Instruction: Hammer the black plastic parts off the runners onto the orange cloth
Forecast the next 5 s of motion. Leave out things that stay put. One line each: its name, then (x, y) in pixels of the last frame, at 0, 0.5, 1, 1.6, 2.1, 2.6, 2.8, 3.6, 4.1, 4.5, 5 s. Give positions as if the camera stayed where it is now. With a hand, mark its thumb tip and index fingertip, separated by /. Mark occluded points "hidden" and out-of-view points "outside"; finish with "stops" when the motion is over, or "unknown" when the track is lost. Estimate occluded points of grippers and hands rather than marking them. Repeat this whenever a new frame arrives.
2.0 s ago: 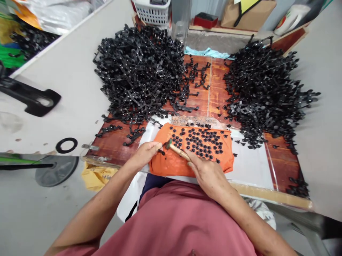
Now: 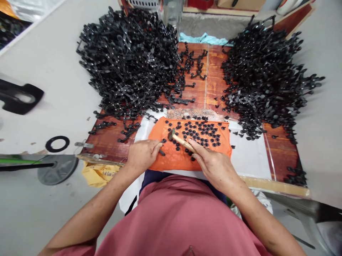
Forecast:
small wooden-handled hammer: (187, 145) (183, 143) (183, 140) (213, 146) (210, 146) (199, 141) (190, 133) (182, 130) (202, 131) (213, 141) (210, 144)
black plastic runner piece: (161, 149) (161, 149) (158, 145) (165, 127) (165, 128) (166, 129) (166, 129) (153, 143) (152, 120) (155, 129) (162, 128)
left hand: (160, 144)/(156, 150) (160, 144)/(156, 151) (157, 146)/(161, 137) (164, 130)/(162, 132) (166, 130)/(163, 131) (166, 132)/(162, 132) (166, 131)/(162, 133) (153, 136)/(163, 139) (149, 124)/(150, 112) (156, 114)/(160, 116) (161, 114)/(161, 117)
right hand: (198, 156)/(189, 140) (192, 157)/(182, 140) (195, 151)/(186, 135) (221, 160)/(214, 143) (217, 158)/(212, 143) (208, 152)/(201, 136) (199, 145)/(192, 129) (191, 139)/(185, 126) (210, 143)/(203, 127) (222, 153)/(214, 137) (217, 155)/(211, 140)

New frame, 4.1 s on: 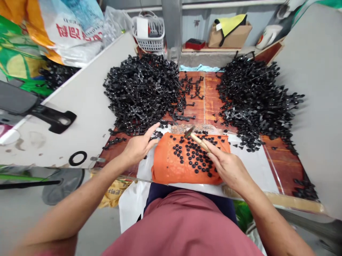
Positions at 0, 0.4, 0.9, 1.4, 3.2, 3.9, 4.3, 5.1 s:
small wooden-handled hammer: (203, 144) (214, 153) (211, 156) (207, 154) (271, 139) (256, 146) (210, 169) (179, 189)
black plastic runner piece: (158, 135) (161, 143) (167, 142) (166, 143) hidden hidden hidden hidden
left hand: (156, 139)/(157, 129) (162, 129)/(165, 132) (166, 129)/(166, 132) (167, 129)/(166, 131) (179, 121)/(176, 114) (208, 148)/(208, 142) (197, 153)/(199, 138) (183, 166)/(185, 163)
right hand: (211, 154)/(204, 140) (223, 165)/(214, 149) (219, 166)/(213, 152) (215, 162)/(208, 149) (267, 146)/(262, 141) (250, 155)/(248, 148) (228, 167)/(218, 162) (191, 178)/(187, 181)

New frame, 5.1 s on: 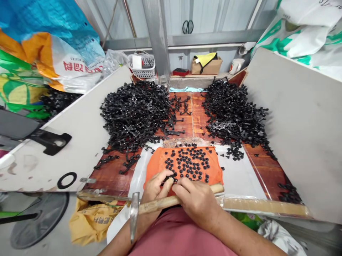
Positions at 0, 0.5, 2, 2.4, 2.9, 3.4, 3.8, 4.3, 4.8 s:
small wooden-handled hammer: (168, 202) (207, 173) (212, 178) (211, 177) (211, 177) (194, 171) (179, 163) (178, 163) (173, 163)
black plastic runner piece: (171, 177) (161, 168) (164, 164) (164, 165) (164, 164) (163, 165) stops
left hand: (172, 179)/(175, 176) (157, 160)/(157, 167) (163, 157)/(156, 164) (164, 158)/(158, 165) (163, 158)/(157, 164) (162, 158)/(158, 165) (161, 156)/(161, 160) (160, 157)/(159, 161) (159, 165)/(161, 165)
right hand: (179, 189)/(176, 194) (206, 182)/(203, 177) (213, 185)/(211, 187) (213, 185)/(211, 186) (213, 185)/(211, 187) (200, 178)/(193, 169) (186, 171)/(181, 161) (184, 171)/(180, 160) (172, 172)/(171, 167)

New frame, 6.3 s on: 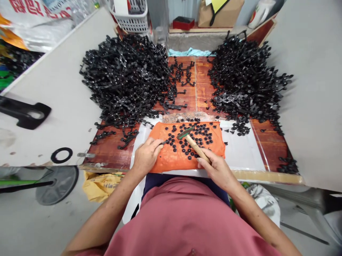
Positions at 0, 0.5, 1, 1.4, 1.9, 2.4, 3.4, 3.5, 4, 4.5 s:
small wooden-handled hammer: (197, 148) (197, 147) (184, 143) (181, 147) (182, 143) (203, 143) (191, 133) (187, 127) (179, 129) (251, 134)
black plastic runner piece: (164, 143) (163, 143) (165, 143) (163, 145) (158, 144) (155, 139) (161, 136) (161, 136) (160, 138) hidden
left hand: (161, 145)/(163, 142) (161, 145)/(163, 143) (161, 145)/(163, 143) (155, 146)/(160, 140) (151, 148)/(159, 154) (158, 129)/(154, 137) (162, 128)/(158, 136) stops
right hand: (199, 158)/(194, 151) (199, 158)/(193, 149) (194, 155)/(185, 139) (191, 154)/(182, 141) (189, 150)/(182, 138) (210, 154)/(203, 140) (198, 141)/(191, 126) (194, 137)/(186, 123) (186, 136)/(178, 125) (248, 143)/(249, 131)

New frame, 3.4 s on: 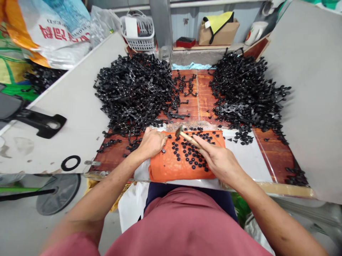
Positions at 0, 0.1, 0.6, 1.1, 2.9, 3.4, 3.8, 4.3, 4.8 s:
small wooden-handled hammer: (194, 142) (190, 136) (183, 138) (254, 144) (318, 112) (336, 91) (338, 81) (272, 132) (250, 156)
black plastic runner piece: hidden hidden hidden hidden hidden hidden hidden (233, 131) (165, 154)
right hand: (202, 150)/(194, 136) (198, 147)/(190, 132) (190, 145)/(182, 134) (252, 153)/(252, 141) (304, 109)/(295, 117) (313, 88)/(311, 101) (312, 82)/(313, 98) (253, 126)/(246, 137) (235, 160)/(231, 156)

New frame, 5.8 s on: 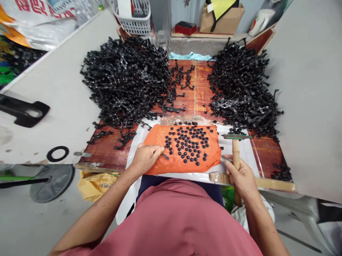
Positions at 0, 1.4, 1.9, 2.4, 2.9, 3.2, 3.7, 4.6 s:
small wooden-handled hammer: (236, 156) (221, 152) (182, 149) (184, 145) (186, 154) (187, 152) (193, 153) (190, 153)
black plastic runner piece: (164, 154) (164, 153) (164, 155) (163, 152) (155, 144) (159, 147) (163, 147) (163, 148)
left hand: (162, 148)/(156, 159) (164, 149)/(157, 159) (163, 148)/(160, 158) (159, 155)/(164, 147) (153, 148)/(155, 149) (158, 150)/(158, 154) (163, 151)/(161, 155) (163, 151)/(162, 154)
right hand: (225, 160)/(224, 157) (221, 162)/(217, 149) (194, 158)/(184, 143) (193, 157)/(186, 141) (194, 162)/(185, 147) (197, 162)/(188, 147) (203, 164)/(195, 149) (198, 164)/(190, 148)

